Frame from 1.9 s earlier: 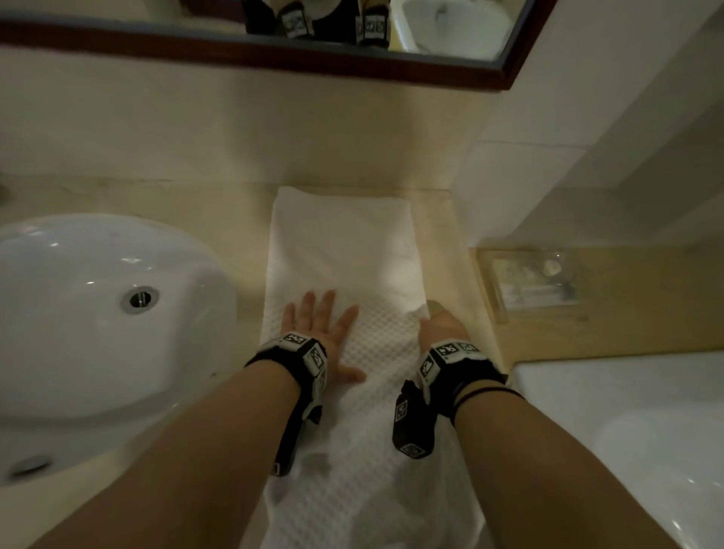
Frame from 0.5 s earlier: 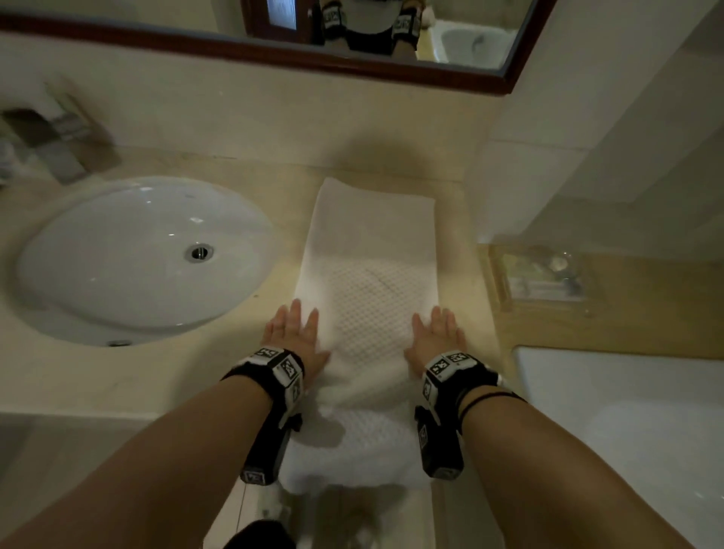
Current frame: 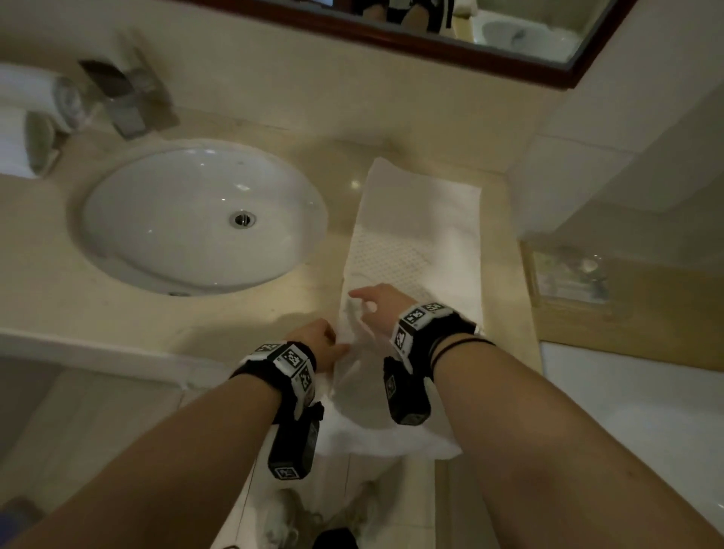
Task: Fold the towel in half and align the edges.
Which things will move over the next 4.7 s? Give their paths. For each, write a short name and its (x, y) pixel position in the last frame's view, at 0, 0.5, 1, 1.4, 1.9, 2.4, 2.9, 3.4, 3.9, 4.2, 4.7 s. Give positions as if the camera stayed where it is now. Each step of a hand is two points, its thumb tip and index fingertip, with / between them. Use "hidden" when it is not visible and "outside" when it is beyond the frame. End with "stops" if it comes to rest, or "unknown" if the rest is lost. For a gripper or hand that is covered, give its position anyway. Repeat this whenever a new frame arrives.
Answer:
white textured towel: (405, 289) (406, 290) (419, 304) (417, 294) (406, 246) (404, 242) (405, 247) (408, 251) (411, 273) (412, 285) (401, 262)
left hand: (350, 345)/(331, 340) (340, 366)/(335, 370) (361, 297)/(344, 299) (367, 252)/(349, 249) (370, 187)/(351, 184) (403, 204)/(394, 175) (402, 188)/(390, 163) (413, 214)/(408, 184) (401, 271)/(394, 233) (384, 269)/(379, 226) (358, 186)/(354, 170)
right hand: (367, 313)/(350, 291) (357, 314)/(344, 302) (481, 310)/(485, 318) (475, 277)/(479, 290) (467, 211)/(464, 225) (424, 186)/(439, 171) (454, 207)/(469, 209) (424, 233)/(430, 205) (438, 229)/(453, 209) (454, 258)/(483, 236) (465, 209)/(470, 217)

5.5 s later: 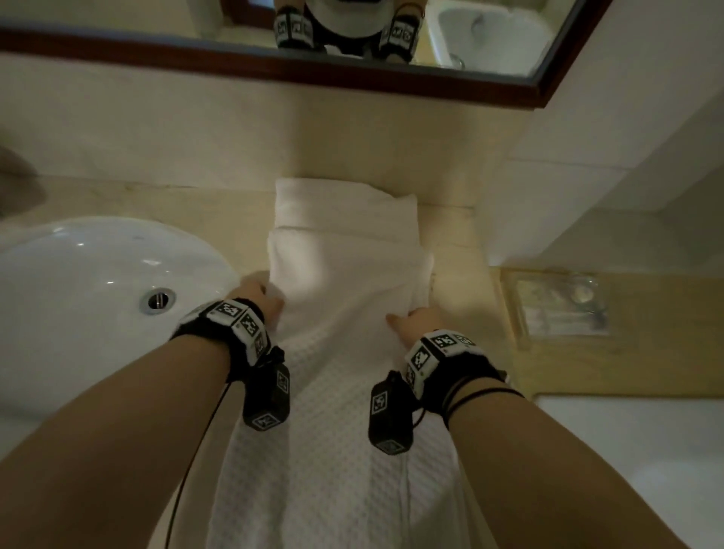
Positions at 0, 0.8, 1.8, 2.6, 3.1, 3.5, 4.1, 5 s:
white textured towel: (342, 362) (349, 371) (345, 361) (343, 423) (340, 425) (349, 431) (352, 443) (351, 434)
left hand: (280, 299)/(266, 284) (293, 336)/(270, 325) (290, 258)/(270, 258) (245, 479)/(219, 455) (247, 529)/(232, 497) (259, 546)/(250, 523) outside/(229, 526) (245, 459)/(235, 456)
right hand: (389, 312)/(398, 325) (417, 322)/(428, 322) (431, 263)/(441, 268) (401, 476)/(419, 493) (388, 483)/(415, 457) (412, 512)/(430, 475) outside (432, 490)/(430, 488)

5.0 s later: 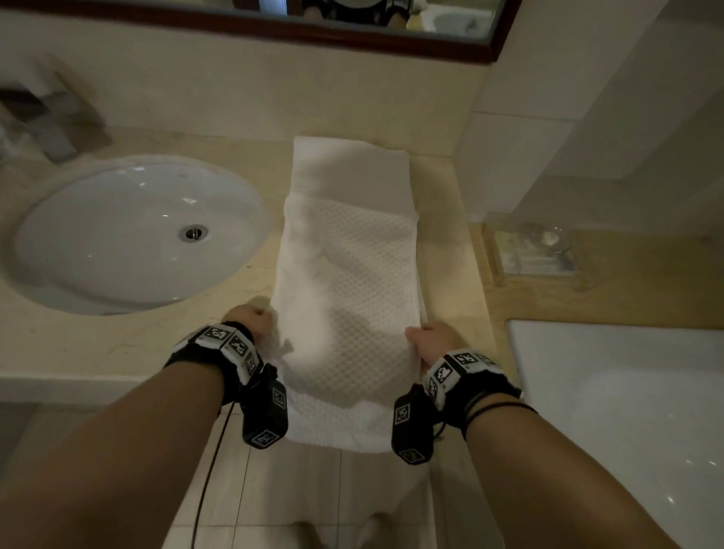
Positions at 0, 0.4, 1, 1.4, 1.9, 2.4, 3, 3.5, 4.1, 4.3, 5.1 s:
white textured towel: (348, 294) (353, 293) (344, 289) (342, 282) (333, 257) (339, 270) (335, 288) (340, 312) (336, 308) (337, 312) (343, 311)
left hand: (271, 306)/(262, 315) (281, 330)/(264, 333) (286, 294)/(259, 270) (326, 298)/(319, 250) (311, 265)/(304, 219) (326, 243)/(306, 206) (299, 310)/(288, 271) (255, 391)/(231, 370) (259, 410)/(246, 403) (260, 411)/(243, 414) (271, 394)/(273, 393)
right hand: (408, 329)/(408, 337) (417, 341)/(426, 330) (435, 277)/(438, 266) (363, 286)/(372, 258) (336, 240)/(350, 217) (365, 256)/(375, 229) (375, 306)/(383, 274) (396, 434)/(398, 428) (389, 405)/(393, 394) (398, 399)/(399, 392) (401, 414)/(402, 399)

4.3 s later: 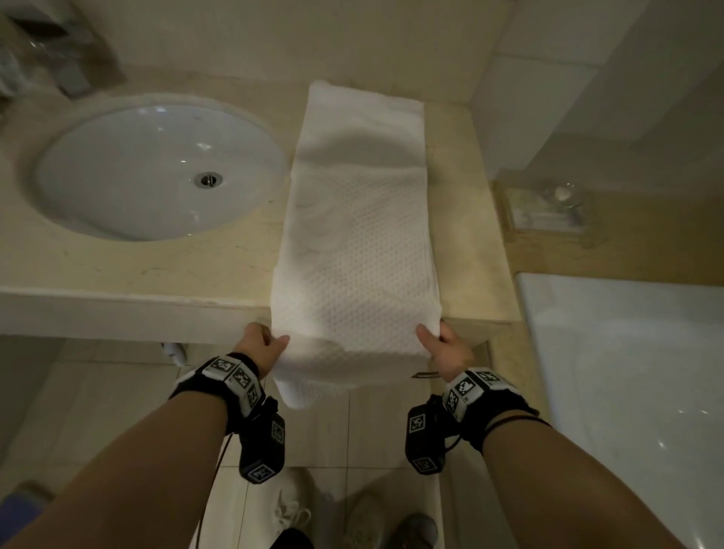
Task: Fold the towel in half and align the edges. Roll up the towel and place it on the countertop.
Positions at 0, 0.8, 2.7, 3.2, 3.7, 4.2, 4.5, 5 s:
white textured towel: (359, 243) (366, 239) (367, 186) (365, 162) (373, 146) stops
left hand: (285, 336)/(269, 339) (297, 317)/(299, 316) (298, 119)/(295, 131) (315, 73)/(317, 100) (312, 56)/(320, 22) (329, 86)/(333, 75) (331, 61)/(339, 54) (341, 68)/(324, 63)

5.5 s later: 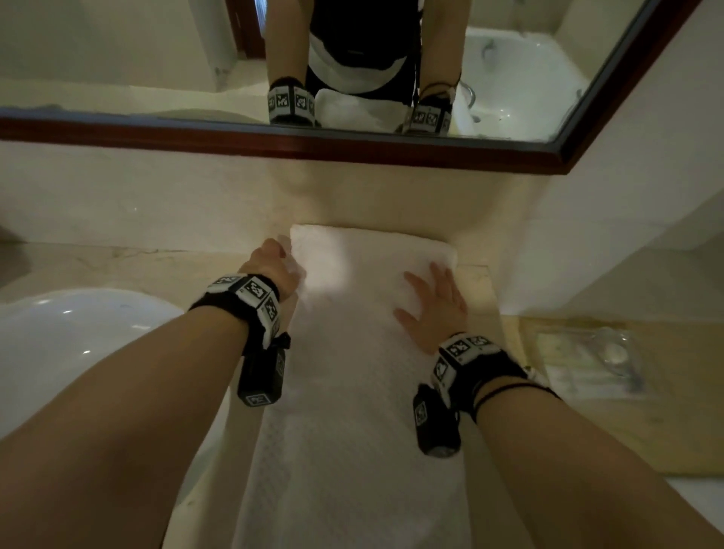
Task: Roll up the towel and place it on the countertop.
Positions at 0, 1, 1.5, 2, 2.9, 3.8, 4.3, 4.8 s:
white textured towel: (362, 383) (350, 476) (361, 522) outside outside (359, 538) outside (370, 537)
left hand: (300, 271)/(280, 254) (341, 449)/(319, 373) outside outside outside outside outside outside
right hand: (394, 308)/(405, 270) (393, 486)/(419, 424) outside outside outside outside outside outside

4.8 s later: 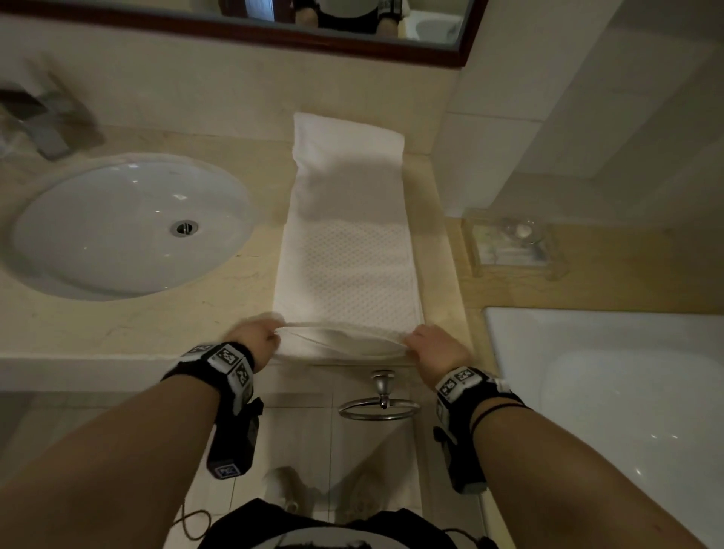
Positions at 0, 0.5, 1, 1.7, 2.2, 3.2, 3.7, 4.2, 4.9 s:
white textured towel: (348, 243) (349, 237) (348, 231) (349, 223) (348, 214) (348, 205) (348, 203) (349, 200) (346, 210)
left hand: (275, 332)/(279, 318) (297, 338)/(314, 328) (299, 334)/(301, 314) (318, 320)/(317, 287) (314, 289)/(307, 261) (324, 267)/(324, 252) (335, 261)/(331, 253) (341, 266)/(337, 244) (336, 264)/(340, 248)
right hand: (413, 350)/(399, 332) (387, 334)/(376, 321) (390, 329)/(384, 320) (379, 336)/(374, 312) (379, 287)/(374, 279) (372, 270)/(366, 260) (375, 250)/(371, 248) (373, 298)/(367, 257) (359, 291)/(343, 247)

